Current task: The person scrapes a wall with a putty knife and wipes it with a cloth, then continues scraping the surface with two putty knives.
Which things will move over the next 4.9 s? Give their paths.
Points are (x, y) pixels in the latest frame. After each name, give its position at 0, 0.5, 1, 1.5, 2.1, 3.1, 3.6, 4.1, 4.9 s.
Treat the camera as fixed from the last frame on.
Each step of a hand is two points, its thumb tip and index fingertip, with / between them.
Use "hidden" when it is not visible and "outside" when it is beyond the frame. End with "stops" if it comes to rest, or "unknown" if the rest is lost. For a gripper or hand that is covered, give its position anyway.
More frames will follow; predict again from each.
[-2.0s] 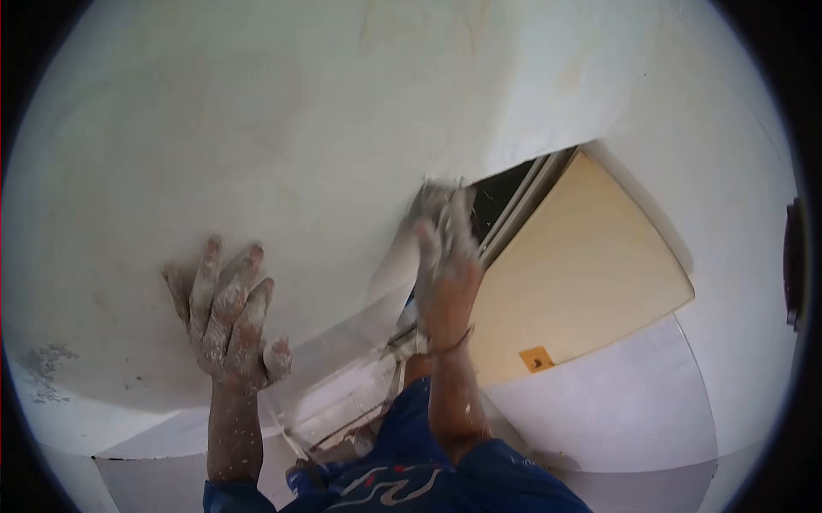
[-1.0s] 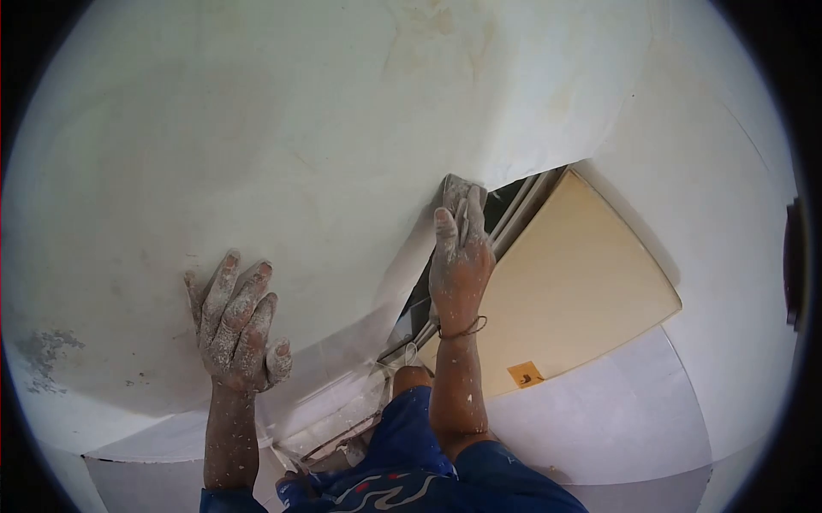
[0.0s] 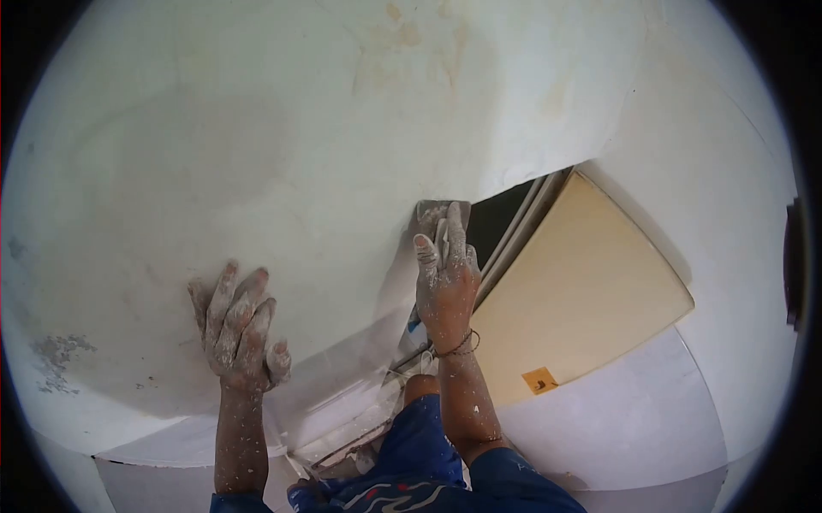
putty knife with yellow handle: (441, 224) (401, 271) (381, 419) (381, 383) (288, 410) (199, 481) (38, 210) (101, 28) hidden
gray cloth-like sheet with blue print: hidden hidden hidden hidden hidden (209, 436) (94, 462) hidden hidden
left hand: (276, 336)/(270, 305) (281, 338)/(276, 305) (175, 451)/(164, 439) (237, 289)/(177, 263) (310, 443)/(305, 423) (242, 481)/(223, 430) (128, 484)/(110, 464) unknown
right hand: (422, 232)/(456, 204) (389, 300)/(414, 260) (385, 441)/(374, 406) (381, 407)/(378, 376) (314, 442)/(291, 400) (205, 469)/(188, 440) (62, 250)/(54, 191) unknown

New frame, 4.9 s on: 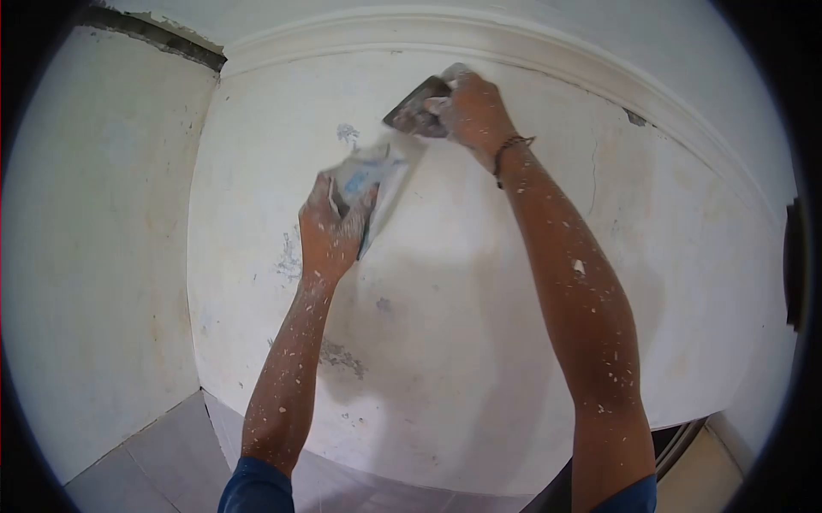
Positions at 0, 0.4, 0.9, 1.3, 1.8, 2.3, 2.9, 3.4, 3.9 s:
putty knife with yellow handle: (426, 113) (385, 110) (545, 99) (506, 104) (522, 102) (552, 101) (547, 98) (540, 116) (583, 137)
gray cloth-like sheet with blue print: (365, 186) (350, 129) (390, 134) (395, 139) (394, 135) (382, 139) (379, 141) (376, 145) (376, 147)
left hand: (358, 183)/(347, 172) (345, 119)/(354, 119) (396, 137)/(395, 138) (398, 134)/(399, 132) (392, 132)/(392, 132) (379, 138)/(381, 138) stops
right hand: (432, 105)/(443, 85) (410, 131)/(415, 109) (588, 141)/(587, 121) (568, 144)/(567, 131) (556, 157)/(553, 114) (578, 156)/(581, 116) (578, 148)/(589, 136) (580, 169)/(576, 124) (603, 186)/(610, 146)

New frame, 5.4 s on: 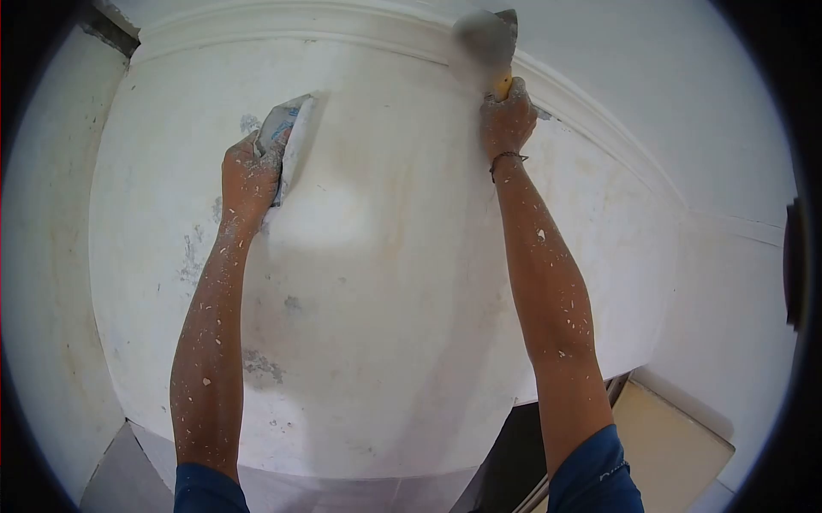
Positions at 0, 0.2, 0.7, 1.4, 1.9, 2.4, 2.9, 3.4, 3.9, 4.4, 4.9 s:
putty knife with yellow handle: (495, 54) (478, 54) (465, 70) (526, 162) (601, 209) (541, 148) (497, 90) (513, 94) (504, 96) (518, 108) (504, 98)
gray cloth-like sheet with blue print: (286, 141) (287, 139) (285, 139) (314, 97) (454, 101) (419, 125) (371, 118) (365, 119) stops
left hand: (286, 131)/(280, 136) (288, 131)/(280, 135) (286, 132)/(281, 132) (310, 100)/(300, 87) (479, 115)/(472, 103) (429, 140)/(447, 115) (363, 111)/(351, 96) (363, 113)/(348, 103) (363, 112)/(348, 102) (360, 110)/(343, 95) (360, 111)/(342, 96)
right hand: (488, 91)/(503, 89) (485, 87)/(497, 82) (494, 104)/(498, 84) (539, 189)/(544, 171) (600, 232)/(605, 223) (547, 183)/(563, 162) (531, 118)/(524, 102) (524, 106)/(518, 96) (522, 102)/(513, 90) (526, 119)/(516, 107) (525, 113)/(511, 98)

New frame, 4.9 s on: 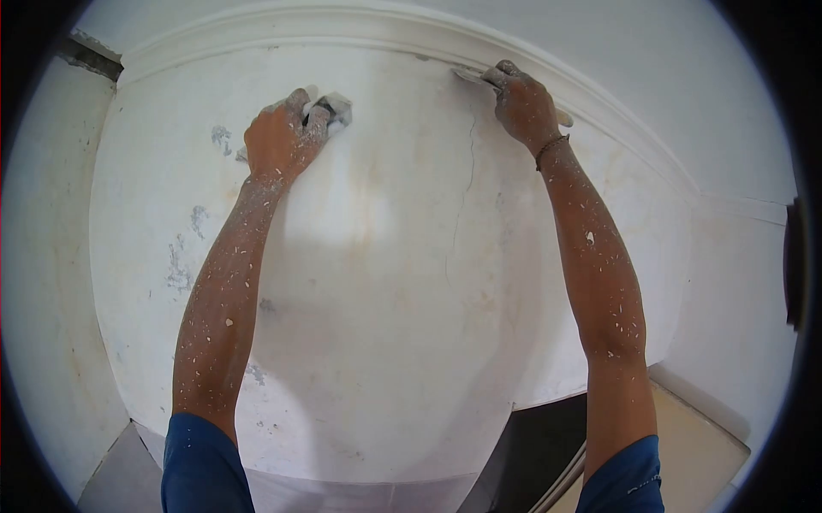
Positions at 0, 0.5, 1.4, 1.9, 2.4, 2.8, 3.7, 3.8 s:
putty knife with yellow handle: (478, 80) (483, 102) (548, 143) (541, 147) (541, 149) (526, 126) (457, 137) (462, 137)
gray cloth-like sheet with blue print: (325, 115) (326, 115) (437, 100) (435, 95) (429, 111) (398, 212) (301, 164) (300, 166)
left hand: (318, 110)/(304, 96) (323, 105)/(309, 100) (466, 74)/(449, 68) (456, 77)/(450, 67) (440, 97)/(434, 87) (424, 182)/(403, 175) (320, 150)/(302, 136) (314, 154)/(302, 140)
right hand: (502, 93)/(486, 79) (506, 107)/(494, 97) (552, 159)/(550, 147) (547, 162)/(544, 147) (545, 163)/(543, 148) (532, 148)/(526, 119) (478, 155)/(480, 152) (483, 154)/(484, 151)

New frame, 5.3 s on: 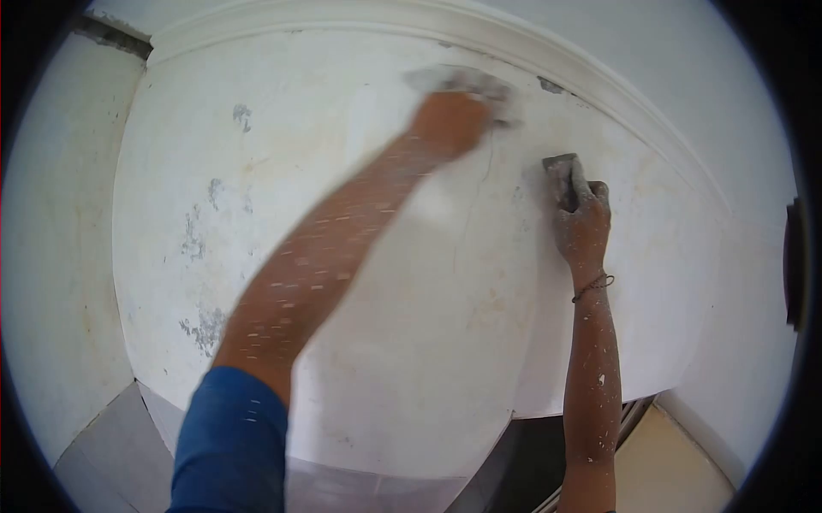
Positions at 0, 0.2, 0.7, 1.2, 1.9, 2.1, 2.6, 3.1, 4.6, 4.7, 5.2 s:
putty knife with yellow handle: (563, 183) (548, 179) (538, 180) (531, 191) (535, 189) (521, 195) (461, 218) (447, 255) (479, 217) (457, 212) (442, 204)
gray cloth-like sheet with blue print: (457, 87) (378, 78) (409, 148) (360, 170) (353, 77) (350, 223) (367, 149) (362, 125) (315, 178) (312, 151) (319, 158)
left hand: (469, 115)/(485, 102) (429, 101)/(442, 82) (431, 181)/(452, 161) (349, 144)/(345, 141) (380, 104)/(385, 63) (376, 232)/(396, 199) (364, 193)/(376, 160) (350, 161)/(362, 136) (329, 182)/(335, 160) (326, 165)/(333, 140) (331, 183)/(344, 170)
right hand: (569, 211)/(575, 162) (562, 205)/(563, 156) (549, 208)/(554, 157) (543, 221)/(550, 168) (541, 213)/(546, 165) (530, 216)/(536, 168) (471, 239)/(471, 187) (456, 292)/(453, 235) (459, 244)/(482, 187) (446, 240)/(468, 182) (424, 236)/(448, 176)

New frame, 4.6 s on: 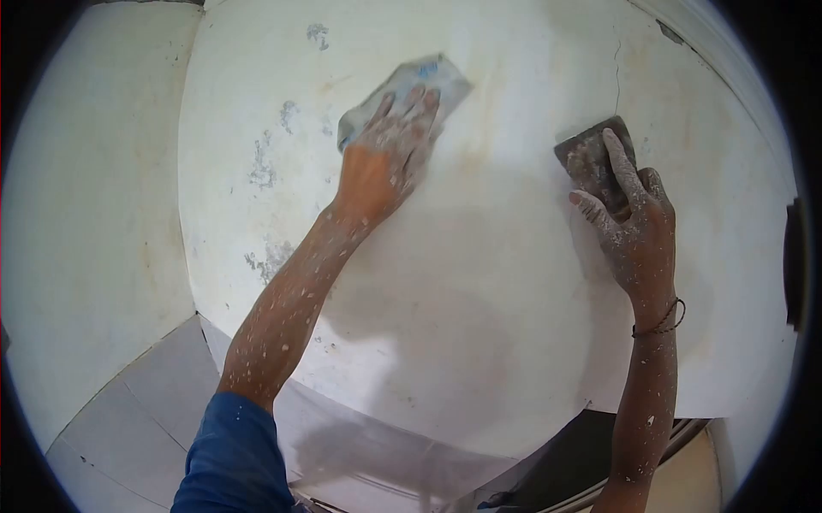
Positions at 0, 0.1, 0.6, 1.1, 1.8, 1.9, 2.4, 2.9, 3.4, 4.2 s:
putty knife with yellow handle: (600, 169) (576, 158) (560, 145) (577, 153) (573, 148) (576, 145) (557, 145) (536, 127) (414, 129) (415, 159)
gray cloth-like sheet with blue print: (405, 103) (400, 72) (409, 80) (460, 103) (454, 178) (446, 114) (344, 135) (330, 174) (227, 87) (196, 229)
left hand: (422, 108)/(429, 83) (419, 88)/(426, 61) (425, 109)/(441, 95) (473, 115)/(495, 97) (452, 182)/(481, 164) (435, 134)/(459, 114) (362, 188)/(366, 151) (318, 193)/(324, 155) (238, 109)/(228, 99) (203, 244)/(207, 244)
right hand: (575, 198)/(605, 134) (560, 191)/(591, 124) (536, 182)/(567, 113) (549, 184)/(590, 124) (552, 177)/(589, 119) (553, 175)/(588, 116) (542, 184)/(564, 113) (536, 173)/(555, 98) (415, 175)/(420, 90) (379, 210)/(424, 141)

